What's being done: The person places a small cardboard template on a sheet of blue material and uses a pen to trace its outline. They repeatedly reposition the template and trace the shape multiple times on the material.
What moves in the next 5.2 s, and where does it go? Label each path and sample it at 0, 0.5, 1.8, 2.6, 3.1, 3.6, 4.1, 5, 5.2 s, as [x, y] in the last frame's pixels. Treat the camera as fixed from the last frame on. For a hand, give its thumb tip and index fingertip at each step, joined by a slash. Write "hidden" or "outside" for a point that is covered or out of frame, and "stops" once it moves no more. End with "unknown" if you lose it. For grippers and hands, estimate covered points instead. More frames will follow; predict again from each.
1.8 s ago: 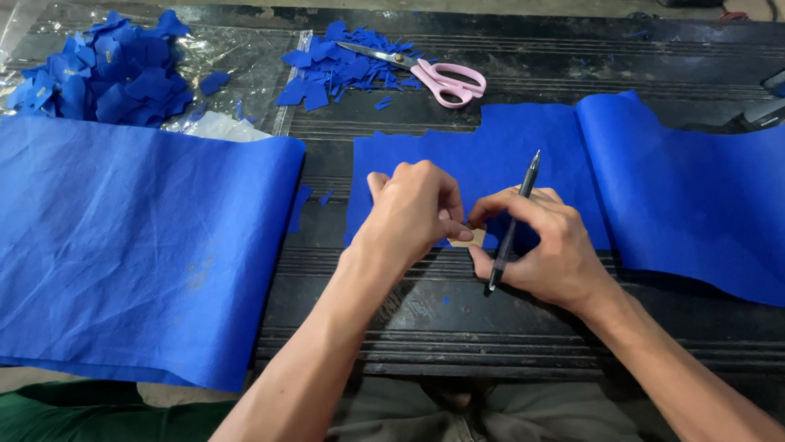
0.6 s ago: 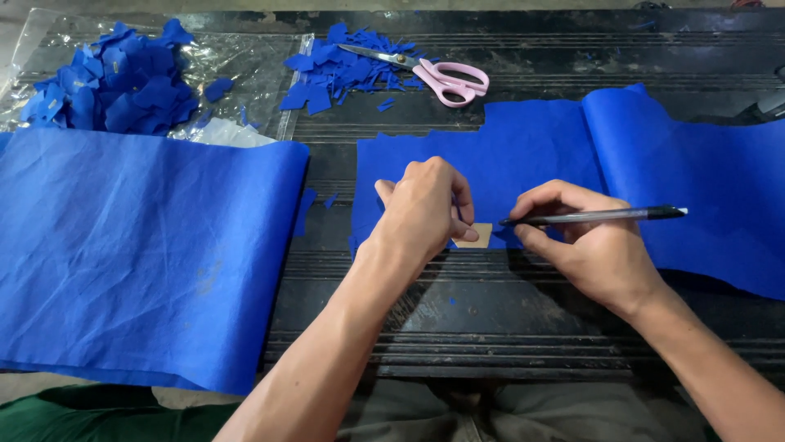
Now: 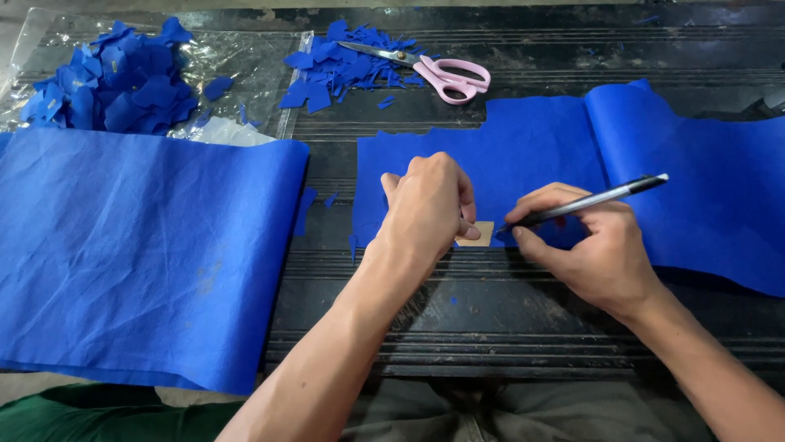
black and grey ballpoint pen: [584, 203] [570, 210] [569, 203] [574, 201] [574, 201] [572, 208] [570, 212] [551, 240] [542, 248]
left hand: [462, 242]/[462, 229] [458, 238]/[457, 228] [453, 235]/[460, 228] [455, 238]/[461, 228] [451, 232]/[460, 229] [452, 237]/[460, 227] [453, 238]/[459, 227] [473, 235]/[458, 230] [481, 238]/[465, 234]
right hand: [519, 230]/[511, 220] [508, 240]/[504, 235] [508, 231]/[504, 224] [512, 219]/[508, 217] [512, 218]/[507, 216] [511, 223]/[508, 220] [511, 229]/[507, 224] [492, 232]/[491, 215] [490, 231]/[489, 213]

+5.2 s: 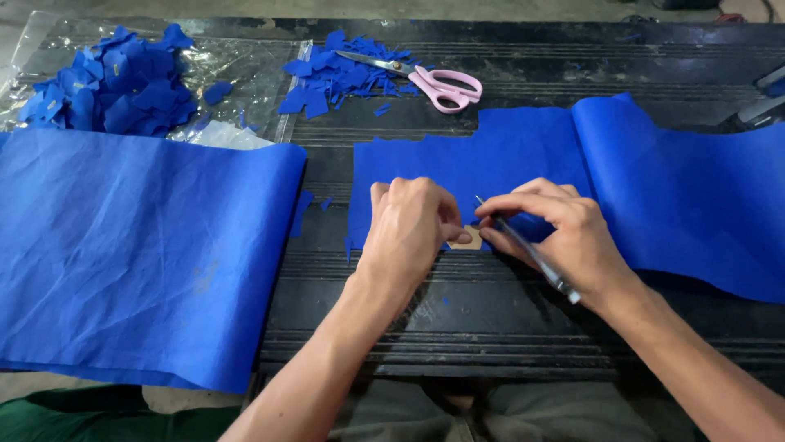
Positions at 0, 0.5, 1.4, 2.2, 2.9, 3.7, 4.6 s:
black and grey ballpoint pen: [529, 249] [528, 243] [538, 190] [528, 199] [521, 191] [508, 182] [506, 177]
right hand: [480, 233]/[479, 215] [486, 229]/[477, 212] [478, 207]/[478, 199] [469, 217]/[469, 214] [465, 218]/[467, 211] [468, 214]/[463, 210] [467, 210]/[464, 205]

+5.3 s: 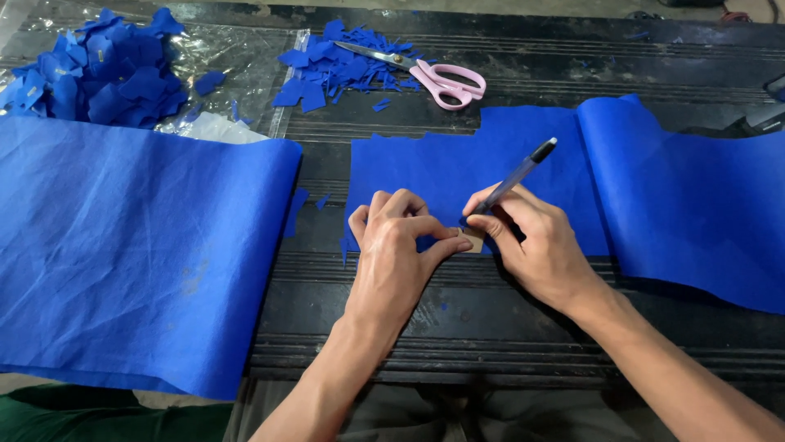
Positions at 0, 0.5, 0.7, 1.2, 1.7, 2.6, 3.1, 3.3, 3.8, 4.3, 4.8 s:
black and grey ballpoint pen: [510, 182] [522, 175] [517, 180] [521, 173] [521, 180] [527, 170] [523, 176] [527, 175] [518, 172] [509, 172] [517, 171]
right hand: [465, 213]/[464, 208] [474, 209]/[470, 205] [471, 214]/[469, 208] [472, 210]/[469, 205] [472, 213]/[469, 211] [482, 212]/[478, 207] stops

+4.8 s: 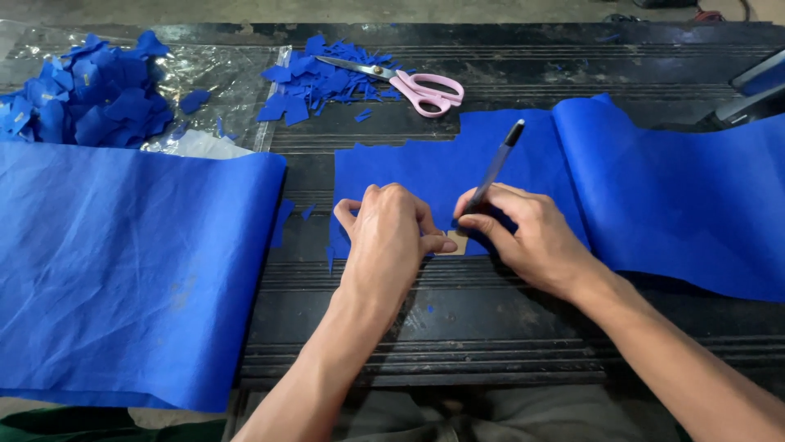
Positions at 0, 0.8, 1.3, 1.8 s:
black and grey ballpoint pen: [491, 173] [524, 239] [517, 241] [517, 220]
left hand: [450, 248]/[434, 246] [455, 246]/[435, 248] [451, 248]/[438, 259] [444, 266]/[447, 256]
right hand: [457, 216]/[454, 208] [457, 236]/[456, 224] [451, 240]/[456, 234] [456, 225]/[448, 212]

